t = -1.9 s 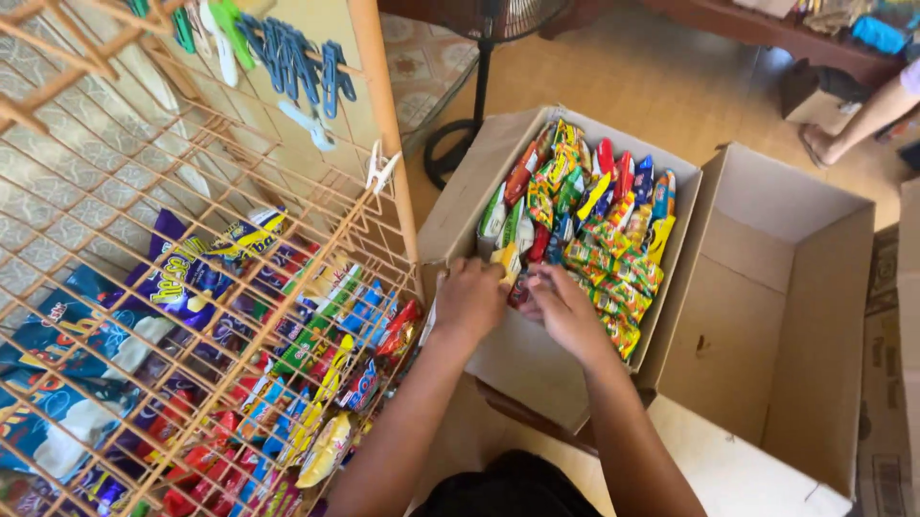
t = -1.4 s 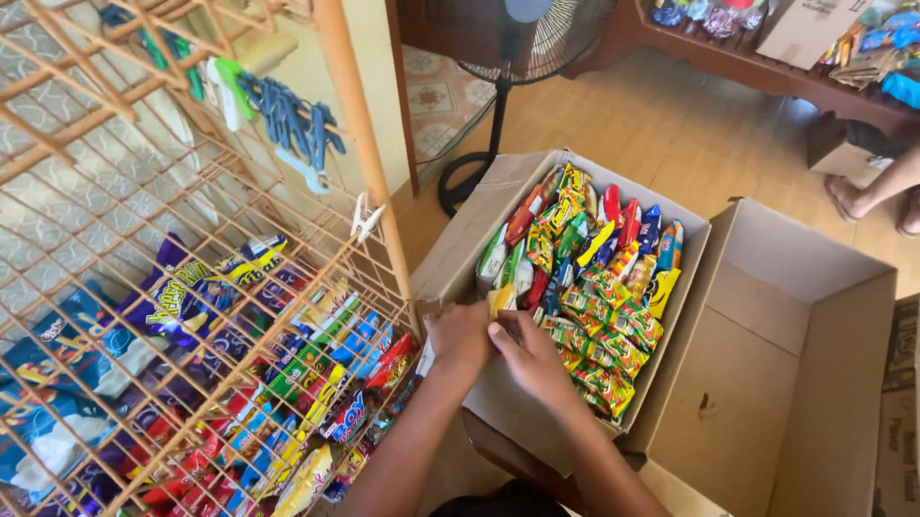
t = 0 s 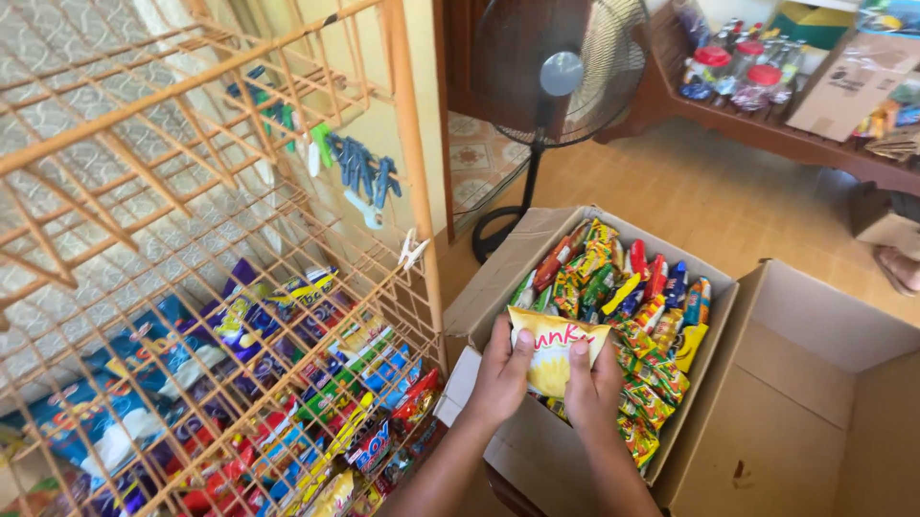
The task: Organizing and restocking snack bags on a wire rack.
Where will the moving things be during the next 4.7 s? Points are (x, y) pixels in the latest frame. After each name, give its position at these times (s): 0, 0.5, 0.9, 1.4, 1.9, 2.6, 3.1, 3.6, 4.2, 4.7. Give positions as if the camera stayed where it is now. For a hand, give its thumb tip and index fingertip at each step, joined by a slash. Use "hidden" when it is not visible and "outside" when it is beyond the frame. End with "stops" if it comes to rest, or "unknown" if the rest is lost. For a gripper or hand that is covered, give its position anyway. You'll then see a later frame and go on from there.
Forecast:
yellow Funky snack bag: (555, 352) (401, 420) outside outside outside outside outside outside stops
left hand: (530, 332)/(537, 320) (364, 411)/(359, 384) outside outside outside outside outside outside (433, 423)/(434, 373) (532, 366)/(525, 354)
right hand: (580, 341)/(572, 330) (426, 396)/(422, 377) outside outside/(26, 516) outside outside outside (138, 513)/(131, 489) (458, 392)/(456, 360) (594, 382)/(592, 366)

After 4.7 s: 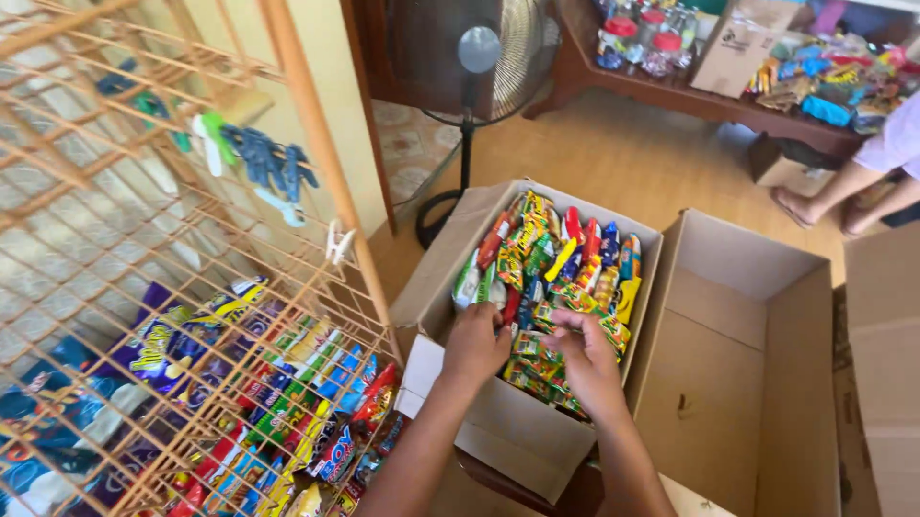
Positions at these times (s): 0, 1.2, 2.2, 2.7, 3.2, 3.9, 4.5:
maroon Boy Bawang snack bag: hidden (473, 342) (185, 511) (36, 503) outside (2, 503) (26, 512)
left hand: (506, 327)/(498, 317) (461, 337)/(454, 343) outside outside outside outside outside/(110, 512)
right hand: (565, 333)/(561, 319) (462, 361)/(475, 315) outside/(206, 485) (70, 504)/(43, 459) (40, 509)/(41, 466) (28, 515)/(36, 452) (176, 503)/(173, 470)

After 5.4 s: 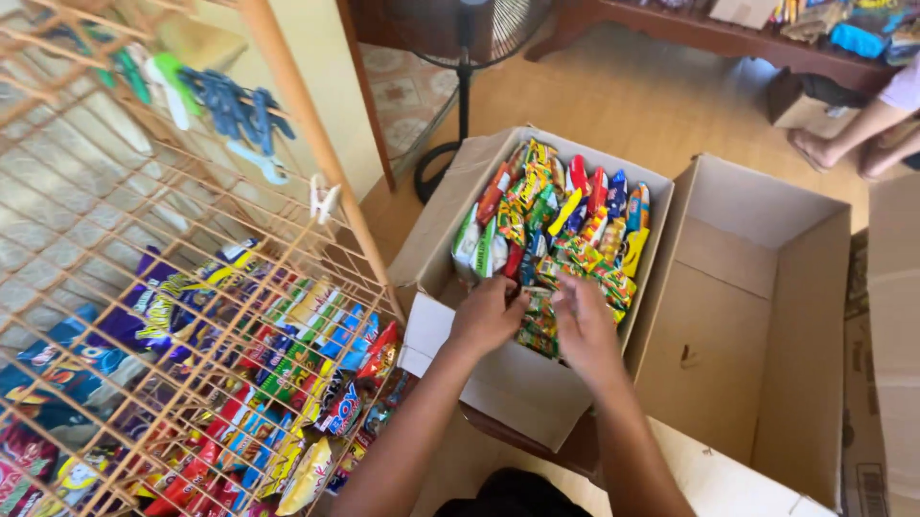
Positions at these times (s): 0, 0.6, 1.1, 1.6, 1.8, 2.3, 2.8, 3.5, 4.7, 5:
red Moby snack bag: hidden (525, 318) (527, 300) (492, 310) (435, 333) (188, 462) (119, 462) (114, 446) (64, 412) (60, 404)
bunch of small green and orange snack packets: (575, 292) (568, 277) (569, 231) stops
left hand: (530, 296)/(517, 288) (555, 271)/(545, 265) (538, 287)/(512, 272) (492, 310)/(480, 307) (402, 343)/(426, 339) (165, 492)/(146, 480) (129, 493)/(85, 500) (104, 492)/(72, 489) (121, 424)/(22, 429) (112, 422)/(56, 414)
right hand: (551, 298)/(557, 276) (568, 329)/(584, 258) (565, 288)/(577, 258) (472, 373)/(527, 295) (439, 369)/(461, 314) (240, 436)/(233, 406) (151, 476)/(140, 440) (140, 458)/(144, 399) (104, 422)/(83, 405) (109, 443)/(41, 419)

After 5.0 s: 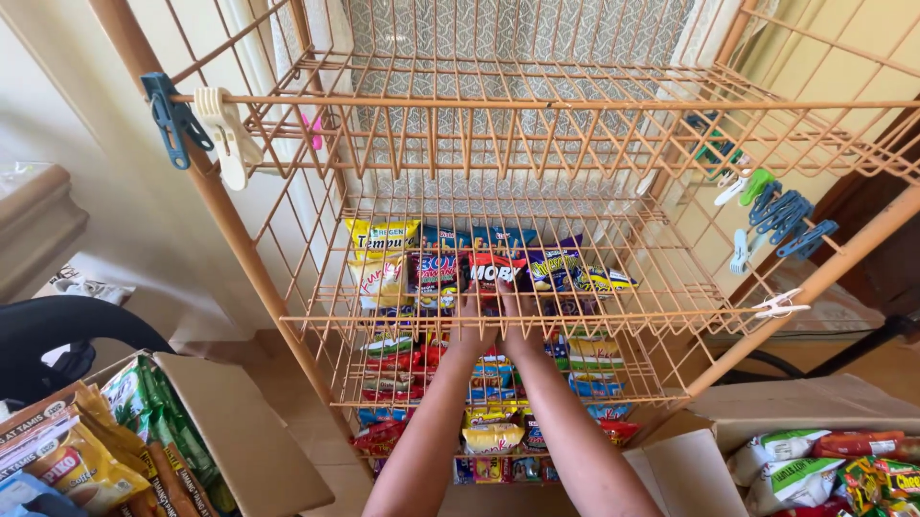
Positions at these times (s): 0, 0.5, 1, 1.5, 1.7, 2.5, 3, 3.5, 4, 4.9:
white and green Clover Chips bag: outside outside outside outside outside outside (657, 496) (564, 427) (556, 374) (538, 376)
left hand: (498, 308)/(487, 281) (498, 323)/(496, 308) (582, 394)/(576, 355) outside/(842, 507) outside outside (667, 436)/(666, 427) (555, 382)/(549, 379) (519, 399)/(512, 382) (528, 440)/(514, 407)
right hand: (492, 316)/(498, 278) (488, 312)/(495, 274) (573, 399)/(579, 368) outside/(855, 516) outside outside (693, 473)/(689, 449) (586, 411)/(587, 390) (542, 396)/(564, 358) (545, 433)/(561, 391)

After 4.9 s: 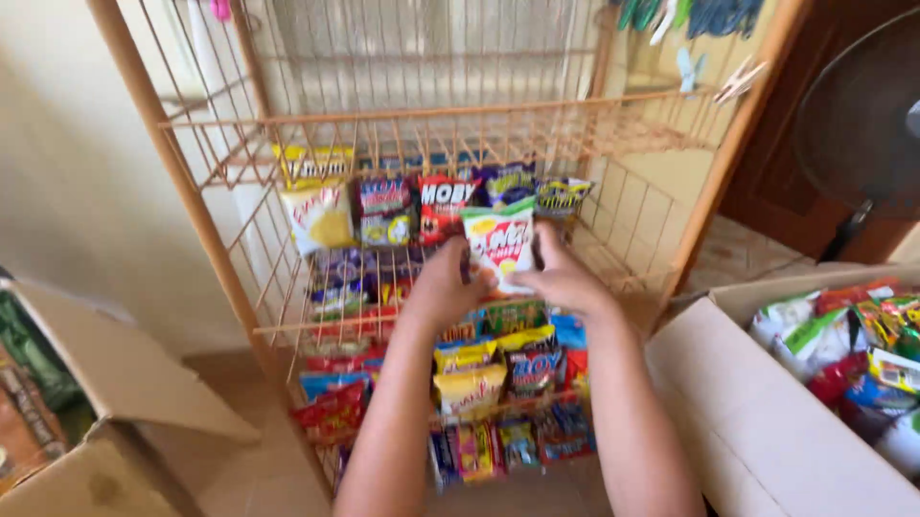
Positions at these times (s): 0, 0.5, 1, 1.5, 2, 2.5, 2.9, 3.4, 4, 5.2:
white and green Clover Chips bag: (499, 247) (507, 240) (508, 198) (506, 205) (501, 197) (503, 201) (502, 198) (500, 194) (498, 197) (497, 201)
dark and yellow Alibaba corn bag: (562, 197) (562, 197) (562, 197) (562, 197) (562, 197) (562, 197) (562, 197) (562, 197) (562, 197) (534, 187)
left hand: (493, 278)/(475, 253) (504, 258)/(463, 220) (505, 239)/(471, 188) (496, 249)/(478, 212) (484, 246)/(464, 220) (480, 237)/(455, 213) (486, 242)/(459, 213) (481, 242)/(458, 216) (494, 249)/(497, 216) (494, 247)/(497, 218)
right hand: (509, 276)/(520, 236) (516, 267)/(506, 246) (518, 230)/(513, 215) (523, 234)/(532, 214) (508, 230)/(507, 198) (511, 239)/(500, 206) (504, 248)/(495, 203) (504, 238)/(494, 198) (508, 229)/(500, 211) (534, 189)/(537, 176)

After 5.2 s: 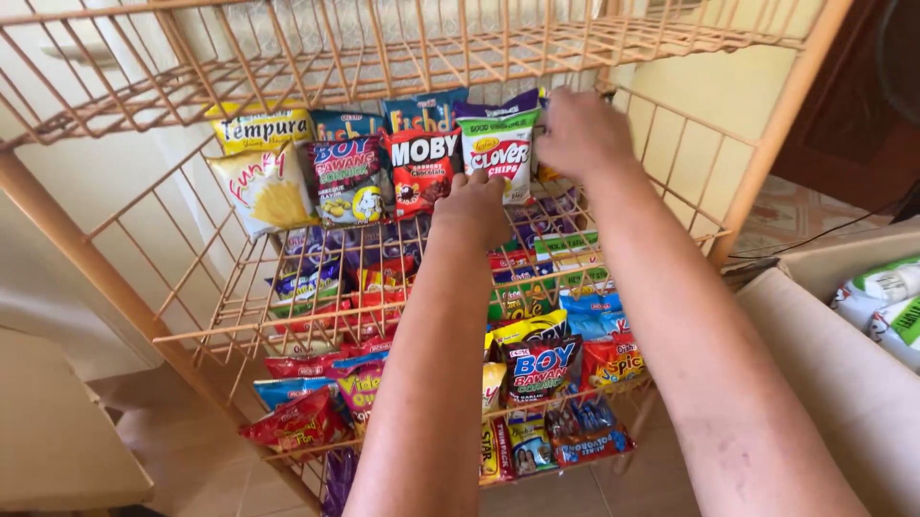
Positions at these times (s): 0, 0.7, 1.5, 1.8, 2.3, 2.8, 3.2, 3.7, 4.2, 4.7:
dark and yellow Alibaba corn bag: (551, 136) (599, 140) (559, 144) (561, 145) (563, 144) (564, 143) (560, 127) (558, 118) stops
left hand: (497, 222)/(500, 183) (496, 230)/(492, 187) (494, 233)/(496, 185) (496, 225)/(495, 183) (500, 229)/(493, 179) (498, 232)/(487, 175) (496, 225)/(490, 175) (498, 220)/(493, 177) (491, 217)/(483, 170) (472, 198)/(444, 183)
right hand: (551, 139)/(554, 120) (537, 163)/(538, 150) (563, 169)/(561, 94) (568, 184)/(561, 117) (560, 173)/(563, 106) (588, 150)/(578, 110) (543, 168)/(544, 159) (525, 196)/(506, 150) (523, 201)/(504, 156) (518, 190)/(492, 144)

